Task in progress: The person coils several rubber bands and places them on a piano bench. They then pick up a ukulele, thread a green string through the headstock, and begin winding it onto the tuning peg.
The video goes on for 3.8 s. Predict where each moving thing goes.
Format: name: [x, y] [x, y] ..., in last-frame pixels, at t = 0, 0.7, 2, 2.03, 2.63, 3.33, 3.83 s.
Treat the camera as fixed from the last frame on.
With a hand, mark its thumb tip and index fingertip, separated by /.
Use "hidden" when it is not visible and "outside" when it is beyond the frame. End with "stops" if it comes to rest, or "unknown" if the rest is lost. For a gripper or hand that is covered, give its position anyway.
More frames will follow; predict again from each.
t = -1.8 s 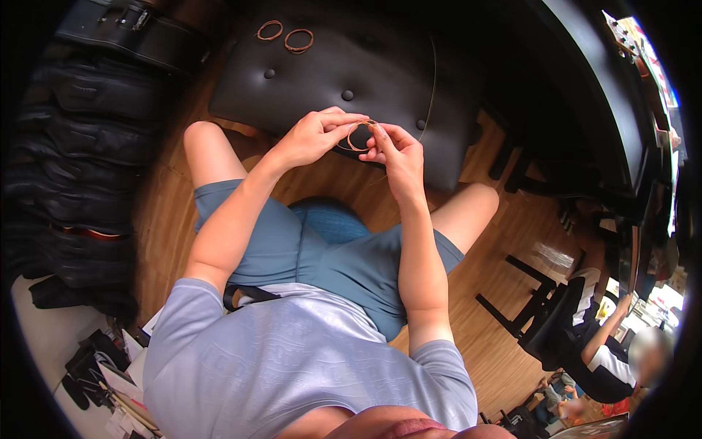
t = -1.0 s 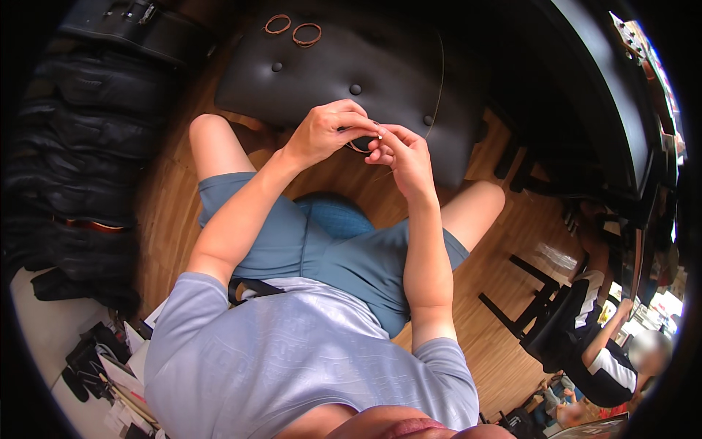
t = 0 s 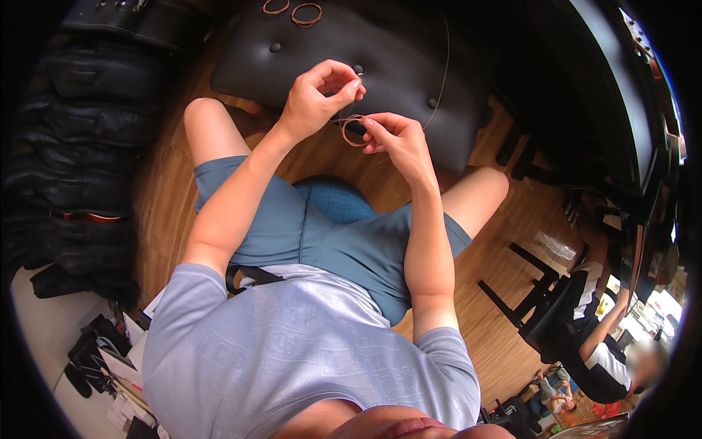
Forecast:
coiled bronze guitar string: [355, 131] [365, 120] [366, 120] [367, 119] [369, 118] [374, 113] [377, 111]
left hand: [355, 84]/[356, 79] [348, 81]/[359, 77] [355, 101]/[367, 97] [355, 101]/[366, 97] [360, 100]/[375, 104] [364, 97]/[371, 95] [365, 100]/[372, 94]
right hand: [367, 119]/[361, 120] [382, 109]/[373, 109] [383, 109]/[373, 108] [383, 109]/[374, 108] [388, 106]/[379, 105] [396, 104]/[384, 102] [395, 103]/[385, 100]

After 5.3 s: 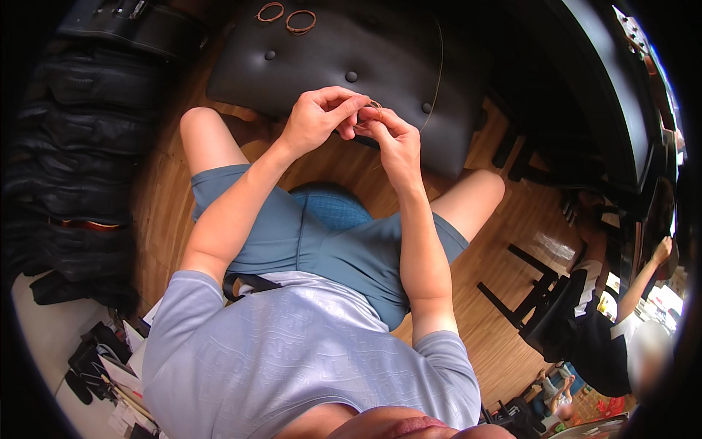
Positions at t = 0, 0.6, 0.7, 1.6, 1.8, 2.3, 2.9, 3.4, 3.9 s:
coiled bronze guitar string: [370, 115] [363, 104] [363, 104] [369, 102] stops
left hand: [358, 100]/[367, 101] [350, 88]/[359, 91] [349, 87]/[360, 91] [349, 87]/[364, 93] [345, 85]/[364, 93] [345, 87]/[367, 97] [349, 101]/[358, 97] stops
right hand: [369, 118]/[362, 106] [378, 108]/[368, 100] [377, 109]/[367, 100] [385, 109]/[373, 104] [387, 110]/[374, 104] [386, 109]/[373, 99] [391, 109]/[378, 98] [381, 110]/[374, 99] [384, 109]/[376, 99]

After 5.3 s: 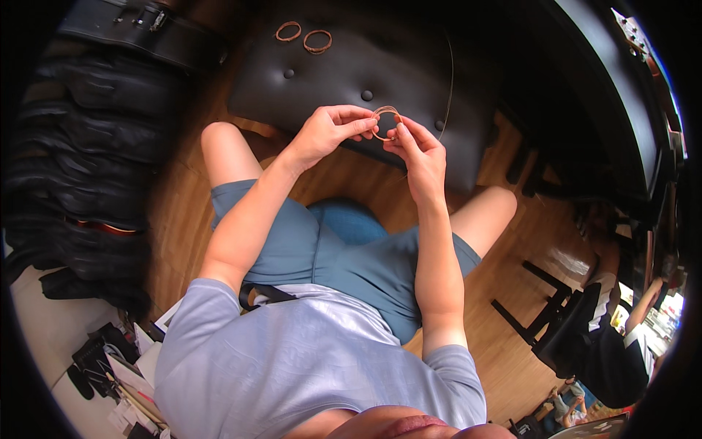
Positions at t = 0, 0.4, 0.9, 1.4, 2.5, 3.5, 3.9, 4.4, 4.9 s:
coiled bronze guitar string: [386, 123] [347, 61] stops
thin brass guitar string: [451, 92] [451, 92] [441, 105] [448, 174] [405, 132] [409, 140] [399, 151] [378, 173] [399, 139]
left hand: [370, 120]/[377, 118] [340, 61]/[336, 56] [416, 160]/[420, 141] [345, 200]/[346, 199] [396, 150]/[399, 152] [395, 157]/[402, 144] [387, 161]/[388, 155] [364, 156]/[365, 153] [395, 150]/[405, 145]
right hand: [403, 125]/[396, 117] [418, 122]/[413, 114] [435, 124]/[438, 110] [513, 136]/[498, 116] [416, 129]/[425, 131] [459, 126]/[440, 112] [399, 138]/[400, 123] [386, 184]/[378, 196] [428, 132]/[412, 116]

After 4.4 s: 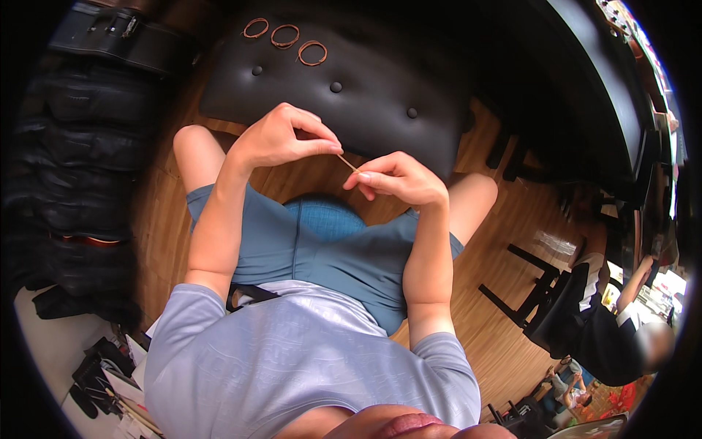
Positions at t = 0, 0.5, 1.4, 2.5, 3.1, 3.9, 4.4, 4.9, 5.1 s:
thin brass guitar string: [350, 165] [371, 129] [384, 170] [366, 126] [352, 149] [364, 149] [355, 148] stops
left hand: [336, 149]/[337, 145] [368, 141]/[378, 135] [374, 166]/[377, 160] [358, 155]/[355, 167] [348, 132]/[359, 142] [339, 139]/[358, 121] [356, 142]/[364, 140] stops
right hand: [359, 176]/[352, 188] [400, 120]/[383, 105] [390, 173]/[384, 187] [350, 139]/[347, 120] [356, 151]/[349, 161] [370, 143]/[359, 157] [366, 148]/[358, 162] [363, 148]/[357, 162] [367, 141]/[358, 152]

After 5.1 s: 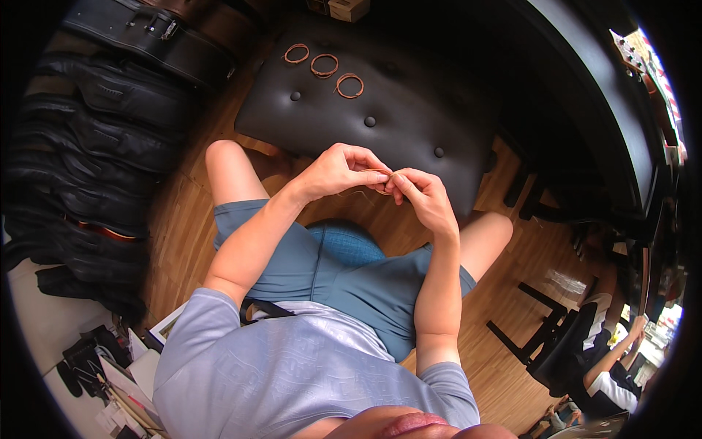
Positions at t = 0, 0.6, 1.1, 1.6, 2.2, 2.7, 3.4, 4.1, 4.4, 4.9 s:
thin brass guitar string: [386, 182] [392, 184] [382, 172] [384, 165] [380, 162] [379, 158] [384, 165] [386, 163] [389, 165] [384, 160]
left hand: [383, 173]/[388, 175] [386, 172]/[394, 174] [376, 157]/[384, 145] [375, 156]/[383, 150] [370, 149]/[375, 144] [368, 145]/[375, 137] [375, 154]/[383, 147] [375, 153]/[383, 149] [378, 155]/[385, 151] [373, 150]/[382, 143]
right hand: [394, 177]/[385, 186] [400, 174]/[394, 186] [421, 154]/[396, 160] [412, 166]/[399, 170] [409, 159]/[399, 153] [393, 167]/[391, 148] [386, 176]/[384, 166] [387, 164]/[386, 156] [390, 160]/[390, 151] [402, 162]/[396, 158]

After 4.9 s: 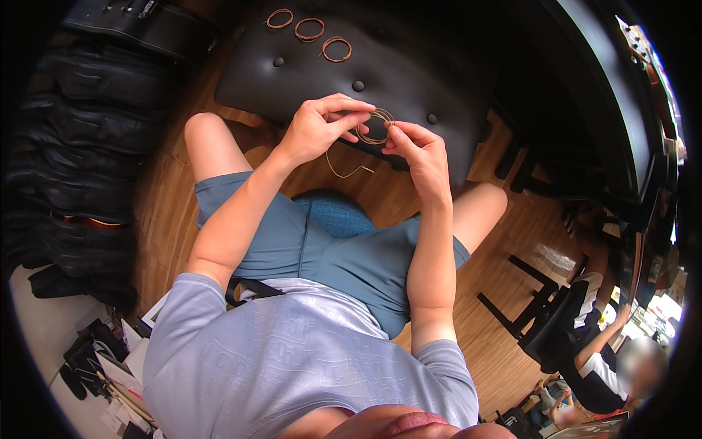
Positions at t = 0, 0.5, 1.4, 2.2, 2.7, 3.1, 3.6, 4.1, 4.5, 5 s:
thin brass guitar string: [374, 126] [367, 132] [368, 134] [377, 144] [371, 144] [369, 127] [373, 134] [367, 135] [369, 146] [369, 148]
left hand: [362, 115]/[371, 108] [361, 118]/[367, 109] [363, 122]/[374, 110] [370, 125]/[372, 126] [373, 126]/[371, 123] [362, 109]/[367, 111] [364, 114]/[373, 116] [366, 117]/[368, 119] [371, 128]/[371, 131] [368, 128]/[367, 134]
right hand: [393, 128]/[386, 124] [396, 124]/[391, 124] [370, 138]/[370, 132] [380, 139]/[380, 127] [402, 130]/[393, 124] [414, 121]/[400, 116] [400, 129]/[393, 125] [372, 148]/[381, 114] [367, 143]/[380, 124] [369, 139]/[376, 127]

